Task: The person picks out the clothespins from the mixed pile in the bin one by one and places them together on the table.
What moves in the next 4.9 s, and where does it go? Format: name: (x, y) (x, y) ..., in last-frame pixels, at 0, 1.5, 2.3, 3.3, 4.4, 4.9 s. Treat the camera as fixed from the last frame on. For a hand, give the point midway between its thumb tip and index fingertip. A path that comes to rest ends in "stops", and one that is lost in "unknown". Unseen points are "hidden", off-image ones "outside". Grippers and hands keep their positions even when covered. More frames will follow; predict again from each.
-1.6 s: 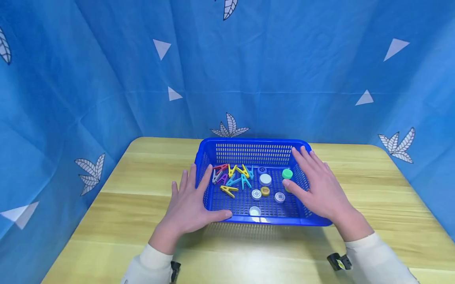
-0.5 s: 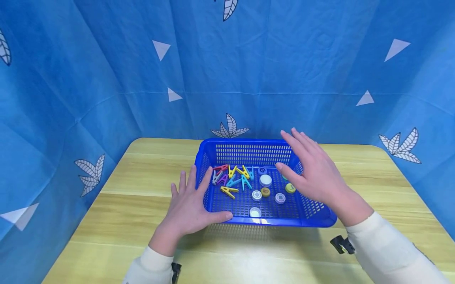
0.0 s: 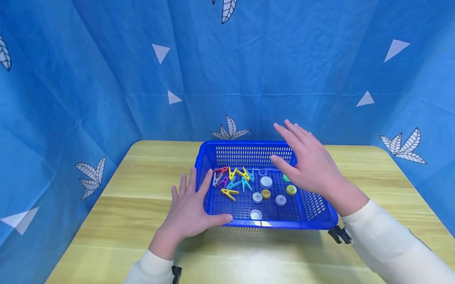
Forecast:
right hand: (274, 142) (257, 139) (251, 148) (248, 157) (248, 164) (249, 169)

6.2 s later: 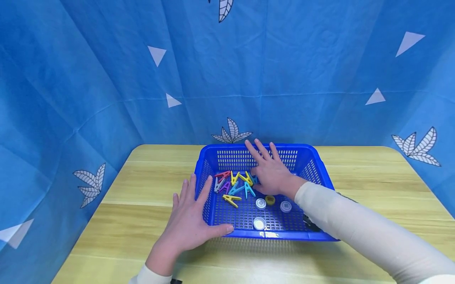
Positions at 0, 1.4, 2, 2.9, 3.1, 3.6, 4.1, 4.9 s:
teal clothespin: (254, 178) (253, 177) (255, 172) (259, 166) (261, 165) (264, 162) (268, 156) (283, 154)
right hand: (253, 182) (254, 180) (255, 176) (261, 169) (262, 169) (265, 163) (269, 159) (283, 157)

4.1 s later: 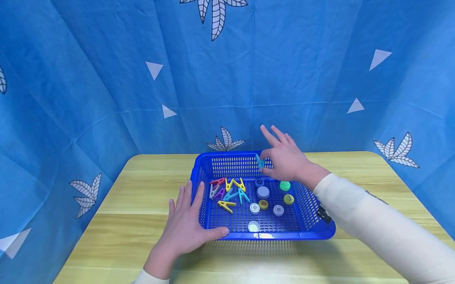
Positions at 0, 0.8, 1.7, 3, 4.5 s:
teal clothespin: (260, 163) (274, 160) (299, 161) (317, 165) (323, 190)
right hand: (261, 166) (274, 163) (299, 164) (317, 167) (319, 192)

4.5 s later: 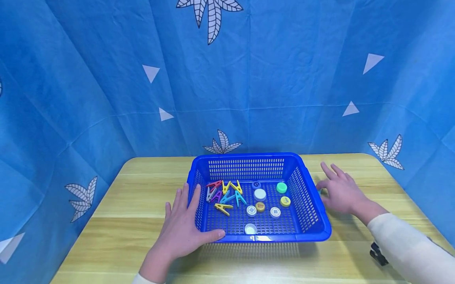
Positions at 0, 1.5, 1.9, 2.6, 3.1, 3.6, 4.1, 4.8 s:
right hand: (315, 194) (317, 194) (320, 189) (321, 175) (317, 167) (307, 164) (298, 163) (284, 160)

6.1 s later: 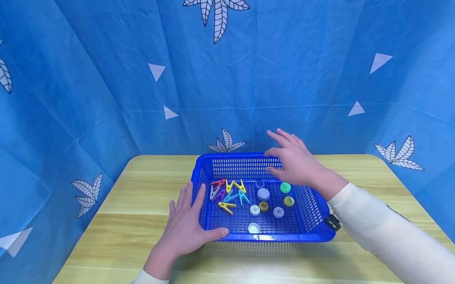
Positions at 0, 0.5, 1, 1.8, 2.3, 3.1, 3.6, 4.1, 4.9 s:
right hand: (267, 163) (262, 165) (255, 169) (249, 175) (247, 180) (243, 183) (240, 187) (239, 189) (240, 194)

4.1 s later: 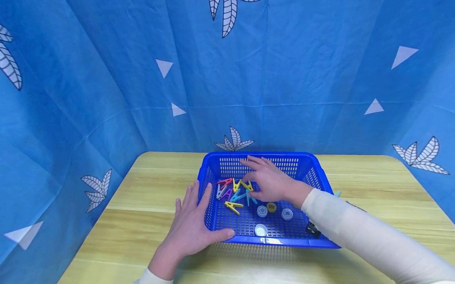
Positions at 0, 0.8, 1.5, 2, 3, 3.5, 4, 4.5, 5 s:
teal clothespin: (250, 198) (250, 198) (249, 197) (249, 197) (249, 195) (249, 192) (252, 186) (257, 183) (264, 176)
right hand: (247, 189) (247, 194) (248, 196) (248, 196) (247, 193) (248, 190) (251, 185) (256, 182) (264, 175)

